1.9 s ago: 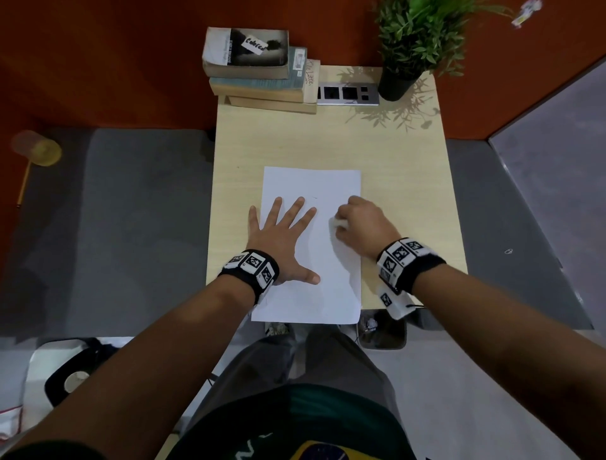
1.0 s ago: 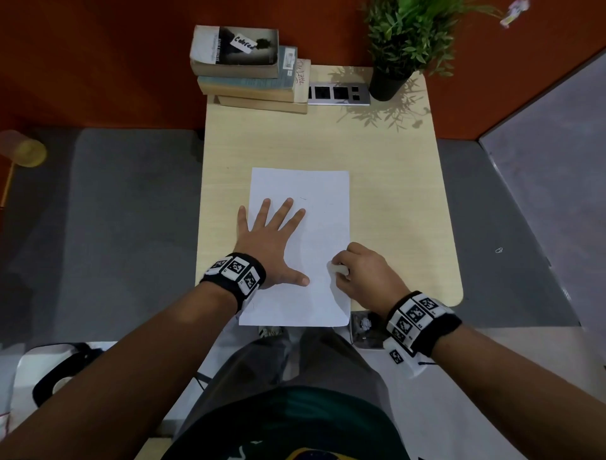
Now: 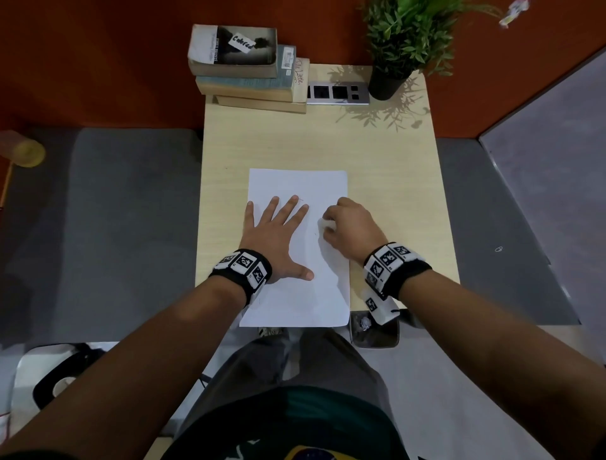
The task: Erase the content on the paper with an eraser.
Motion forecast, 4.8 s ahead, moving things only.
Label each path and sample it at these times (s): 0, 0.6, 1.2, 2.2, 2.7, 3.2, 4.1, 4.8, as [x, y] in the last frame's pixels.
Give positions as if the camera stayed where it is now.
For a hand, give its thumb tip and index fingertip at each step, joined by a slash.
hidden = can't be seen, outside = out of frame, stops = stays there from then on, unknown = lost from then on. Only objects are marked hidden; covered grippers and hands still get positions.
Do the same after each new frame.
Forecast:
small white eraser: [329, 224] [326, 228] [325, 251] [332, 227] [324, 250] [332, 272] [329, 238] [334, 233]
right hand: [331, 229]/[327, 223] [324, 234]/[321, 229] [329, 256]/[323, 252] [336, 233]/[332, 230] [327, 255]/[323, 250] [330, 280]/[326, 271] [332, 244]/[326, 238] [336, 238]/[331, 233]

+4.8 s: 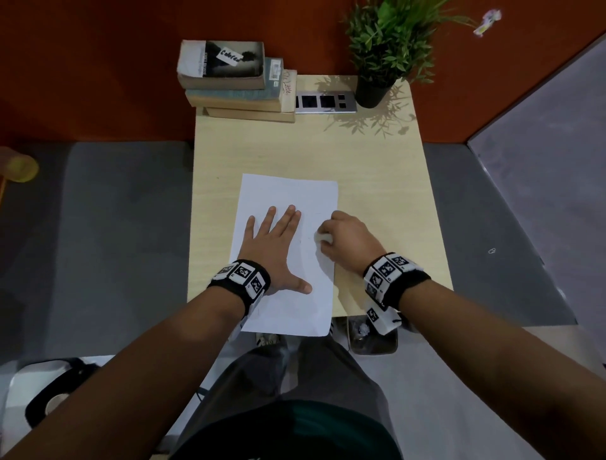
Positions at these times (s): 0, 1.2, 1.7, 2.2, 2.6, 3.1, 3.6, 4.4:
small white eraser: [325, 238] [325, 236] [329, 261] [329, 243] [332, 246] [334, 238] [321, 246] [328, 248]
left hand: [313, 288]/[295, 212] [312, 287]/[295, 212] [320, 281]/[306, 216] [320, 282]/[308, 215] [320, 283]/[308, 214] [319, 283]/[313, 216] [319, 282]/[312, 215] [324, 279]/[303, 208]
right hand: [326, 243]/[322, 239] [325, 243]/[319, 239] [330, 265]/[324, 261] [333, 248]/[323, 245] [336, 250]/[328, 249] [336, 243]/[328, 237] [323, 252]/[319, 251] [327, 252]/[323, 247]

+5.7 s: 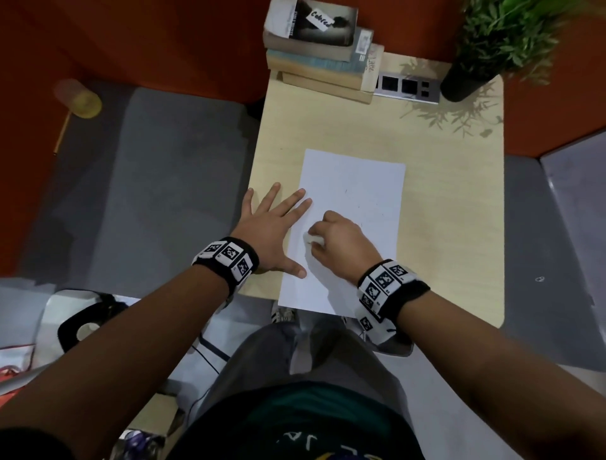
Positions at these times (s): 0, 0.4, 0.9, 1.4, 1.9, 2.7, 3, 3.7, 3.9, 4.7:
small white eraser: [315, 239] [321, 234] [318, 245] [324, 234] [309, 246] [322, 232] [329, 229] [333, 241] [322, 237] [367, 265]
right hand: [316, 243]/[311, 235] [321, 238]/[317, 230] [318, 248]/[315, 242] [324, 237]/[321, 231] [312, 250]/[313, 250] [324, 235]/[323, 234] [328, 233]/[325, 230] [332, 245]/[328, 240] [322, 239]/[321, 238] [367, 269]/[361, 264]

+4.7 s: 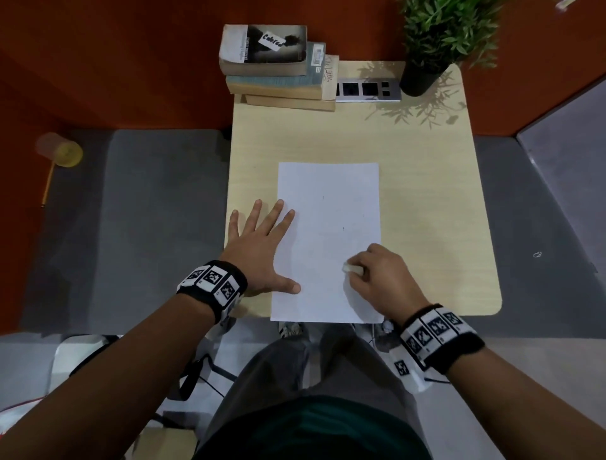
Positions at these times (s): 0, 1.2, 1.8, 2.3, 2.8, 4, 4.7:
small white eraser: [353, 268] [324, 254] [308, 256] [322, 251] [355, 260] [356, 265] [346, 254]
left hand: [303, 289]/[291, 210] [300, 296]/[297, 213] [300, 298]/[295, 212] [300, 297]/[295, 211] [322, 289]/[317, 215] [330, 285]/[312, 215] [343, 279]/[331, 211]
right hand: [353, 273]/[347, 269] [324, 257]/[322, 254] [308, 260]/[308, 257] [320, 254]/[321, 253] [355, 266]/[350, 259] [353, 270]/[352, 265] [346, 258]/[344, 254]

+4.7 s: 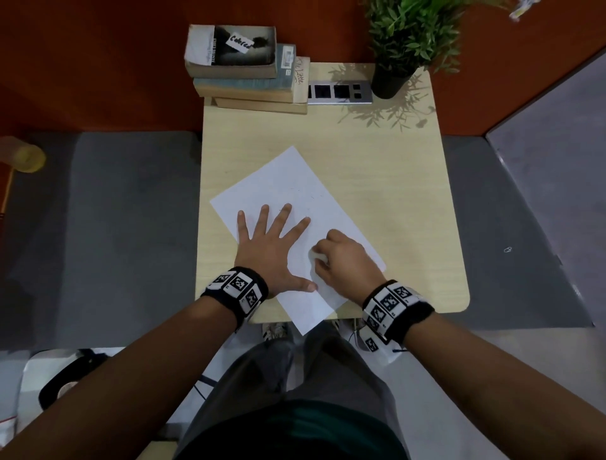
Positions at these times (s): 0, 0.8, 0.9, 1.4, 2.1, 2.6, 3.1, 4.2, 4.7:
small white eraser: [320, 257] [330, 238] [341, 228] [343, 263] [332, 248] [339, 235] [311, 252] [339, 253] [352, 237]
right hand: [321, 262]/[318, 257] [331, 243]/[330, 241] [340, 233]/[339, 233] [342, 269]/[339, 264] [334, 253]/[332, 252] [345, 237]/[343, 237] [315, 259]/[314, 259] [340, 259]/[338, 256] [352, 240]/[350, 235]

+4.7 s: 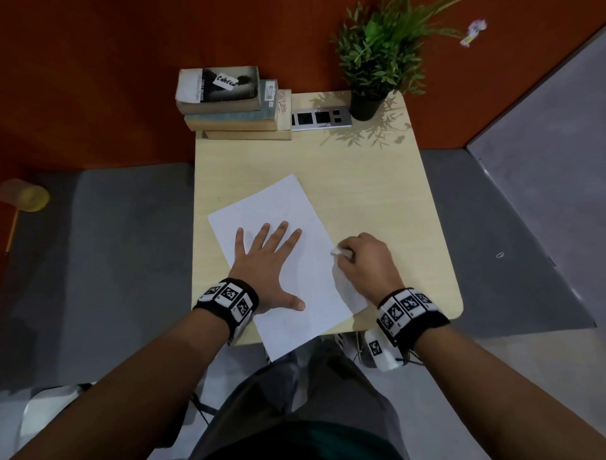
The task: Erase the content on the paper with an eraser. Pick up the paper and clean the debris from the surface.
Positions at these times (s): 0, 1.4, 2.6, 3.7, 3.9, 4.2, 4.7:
white sheet of paper: [286, 262] [285, 279] [411, 350] [370, 357] [363, 353] [357, 351] [368, 350]
small white eraser: [342, 252] [369, 241] stops
left hand: [307, 304]/[296, 227] [247, 297]/[237, 277] [339, 371]/[338, 339] [337, 354]/[337, 352] [342, 342]/[325, 333] [337, 344]/[326, 341] [348, 347]/[350, 346]
right hand: [341, 255]/[339, 250] [331, 295]/[332, 288] [424, 392]/[420, 372] [379, 392]/[376, 382] [375, 382]/[372, 373] [372, 377]/[372, 375] [376, 373]/[373, 374]

